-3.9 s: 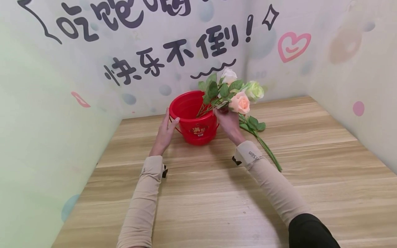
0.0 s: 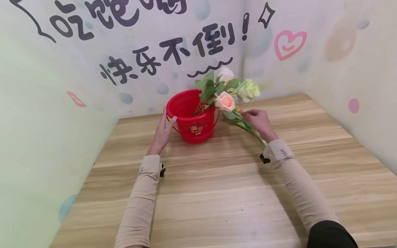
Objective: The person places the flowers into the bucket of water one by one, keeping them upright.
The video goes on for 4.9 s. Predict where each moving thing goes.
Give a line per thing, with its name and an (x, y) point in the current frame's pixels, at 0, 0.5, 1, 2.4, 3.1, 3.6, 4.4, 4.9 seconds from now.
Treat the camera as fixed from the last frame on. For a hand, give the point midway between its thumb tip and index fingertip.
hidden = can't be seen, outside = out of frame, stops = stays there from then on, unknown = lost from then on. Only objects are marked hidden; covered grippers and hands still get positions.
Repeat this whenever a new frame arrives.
pale green rose: (244, 124) (244, 124) (249, 123) (252, 122) (257, 117) (258, 103) (254, 94) (243, 86)
right hand: (242, 115) (253, 124) (253, 129) (254, 132) (255, 125) (257, 113) (256, 104) (243, 100)

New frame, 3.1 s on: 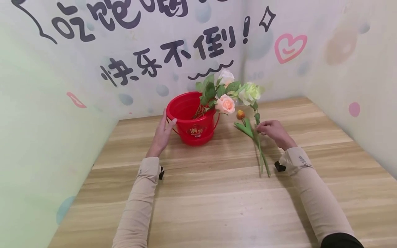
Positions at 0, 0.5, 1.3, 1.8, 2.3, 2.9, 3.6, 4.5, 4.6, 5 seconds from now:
pale green rose: (257, 121) (260, 107) (257, 99) (247, 92) (238, 92) (236, 94) (238, 94) (235, 94) (234, 94) (230, 94)
right hand: (255, 128) (257, 116) (256, 107) (243, 103) (228, 103) (225, 101) (229, 99) (222, 103) (221, 104) (218, 105)

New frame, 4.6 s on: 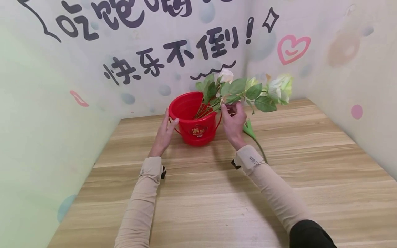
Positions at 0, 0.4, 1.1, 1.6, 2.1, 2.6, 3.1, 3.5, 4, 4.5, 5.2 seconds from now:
pale green rose: (237, 96) (233, 96) (229, 101) (230, 104) (228, 105) (228, 105) (227, 105) (226, 105) (224, 107) stops
right hand: (223, 104) (220, 106) (217, 108) (216, 110) (214, 111) (215, 109) (218, 113) (218, 113) (215, 113) (214, 115) (221, 130)

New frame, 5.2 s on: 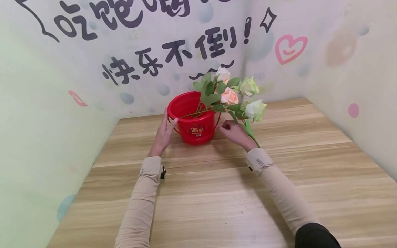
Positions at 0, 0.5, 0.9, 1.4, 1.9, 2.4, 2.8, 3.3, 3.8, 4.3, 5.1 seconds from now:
orange tulip: (250, 132) (250, 132) (250, 132) (250, 132) (250, 132) (255, 131) (260, 126) (269, 116) (280, 104) (282, 93) (243, 95)
right hand: (219, 130) (238, 130) (252, 131) (256, 139) (254, 140) (255, 142) (257, 136) (264, 122) (275, 108) (274, 98) (234, 98)

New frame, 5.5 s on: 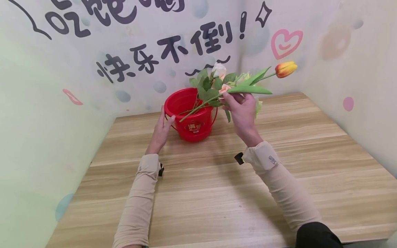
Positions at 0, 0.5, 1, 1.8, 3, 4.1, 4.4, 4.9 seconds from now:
orange tulip: (234, 90) (233, 93) (225, 96) (218, 100) (215, 102) stops
right hand: (225, 91) (223, 93) (217, 98) (210, 103) (208, 105) (210, 107) (209, 107) (212, 105)

